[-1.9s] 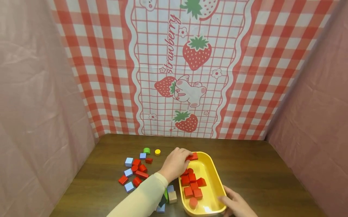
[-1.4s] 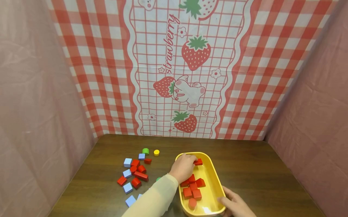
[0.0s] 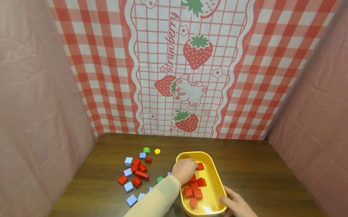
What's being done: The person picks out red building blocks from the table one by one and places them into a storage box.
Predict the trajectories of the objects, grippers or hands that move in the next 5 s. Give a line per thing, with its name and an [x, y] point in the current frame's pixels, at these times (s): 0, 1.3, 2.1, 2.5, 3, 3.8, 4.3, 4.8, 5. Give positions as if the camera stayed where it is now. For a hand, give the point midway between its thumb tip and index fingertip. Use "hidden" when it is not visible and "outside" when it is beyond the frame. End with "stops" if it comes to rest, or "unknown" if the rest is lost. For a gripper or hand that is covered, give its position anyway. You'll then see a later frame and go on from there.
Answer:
small red triangular block: [148, 160] [148, 160] [155, 161] [159, 162] [172, 172] [205, 199] stops
red cube block: [136, 162] [136, 162] [136, 162] [136, 162] [136, 162] [136, 162] [138, 161] [140, 161] [153, 159]
left hand: [198, 169] [198, 159] [160, 162] [167, 161] [209, 186] [203, 182] [143, 160] [147, 161] [161, 158]

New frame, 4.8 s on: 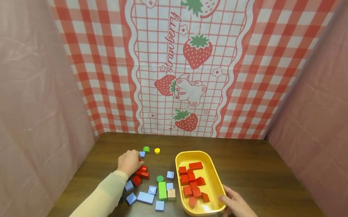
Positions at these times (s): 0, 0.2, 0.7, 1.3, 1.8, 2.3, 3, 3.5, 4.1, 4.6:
red cube block: [140, 160] [153, 158] [202, 203] [200, 206] stops
red cylinder block: [144, 168] [144, 168] [144, 168] [144, 168] [171, 173] [188, 177] [197, 185] [201, 189] stops
small red cylinder block: [134, 167] [134, 167] [134, 167] [134, 167] [134, 167] [134, 167] [134, 167] [134, 167] [135, 168] [155, 167]
left hand: [147, 160] [161, 157] [210, 203] [201, 193] [157, 172] [193, 178] [209, 192] [203, 178] [144, 166] [153, 168]

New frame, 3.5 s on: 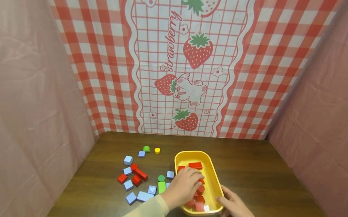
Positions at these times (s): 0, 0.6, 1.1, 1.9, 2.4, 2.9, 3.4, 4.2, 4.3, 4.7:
small red cylinder block: [134, 168] [135, 167] [155, 166] [189, 165] [194, 171] stops
long red rectangular block: [141, 174] [141, 174] [141, 174] [141, 174] [141, 174] [141, 174] [148, 177] [152, 178] [152, 175] [180, 162]
left hand: [203, 178] [144, 165] [153, 168] [194, 166] [200, 175] [201, 174] [178, 159] [157, 178] [159, 174] [184, 162]

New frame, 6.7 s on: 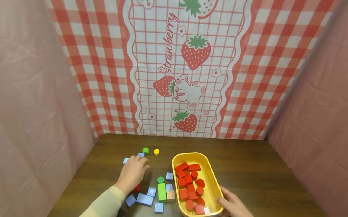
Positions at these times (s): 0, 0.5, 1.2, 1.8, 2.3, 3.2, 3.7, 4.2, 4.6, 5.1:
flat red square block: [120, 181] [119, 181] [159, 176] [209, 198] [209, 194] [208, 187] [206, 186] stops
rounded red block: [137, 188] [137, 188] [137, 188] [137, 188] [137, 188] [137, 188] [137, 186] [138, 185] [135, 182] [143, 180]
left hand: [153, 164] [127, 182] [166, 176] [216, 200] unknown

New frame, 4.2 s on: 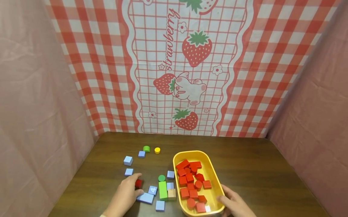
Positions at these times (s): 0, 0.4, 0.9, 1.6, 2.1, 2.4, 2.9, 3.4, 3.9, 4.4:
rounded red block: [139, 184] [136, 181] [143, 179] [211, 199] [213, 199] [213, 202] [213, 203] [213, 204] [212, 206] [210, 205]
left hand: [146, 182] [140, 178] [152, 177] [216, 198] [218, 203] [217, 206] [217, 206] [218, 205] [217, 200] [193, 199]

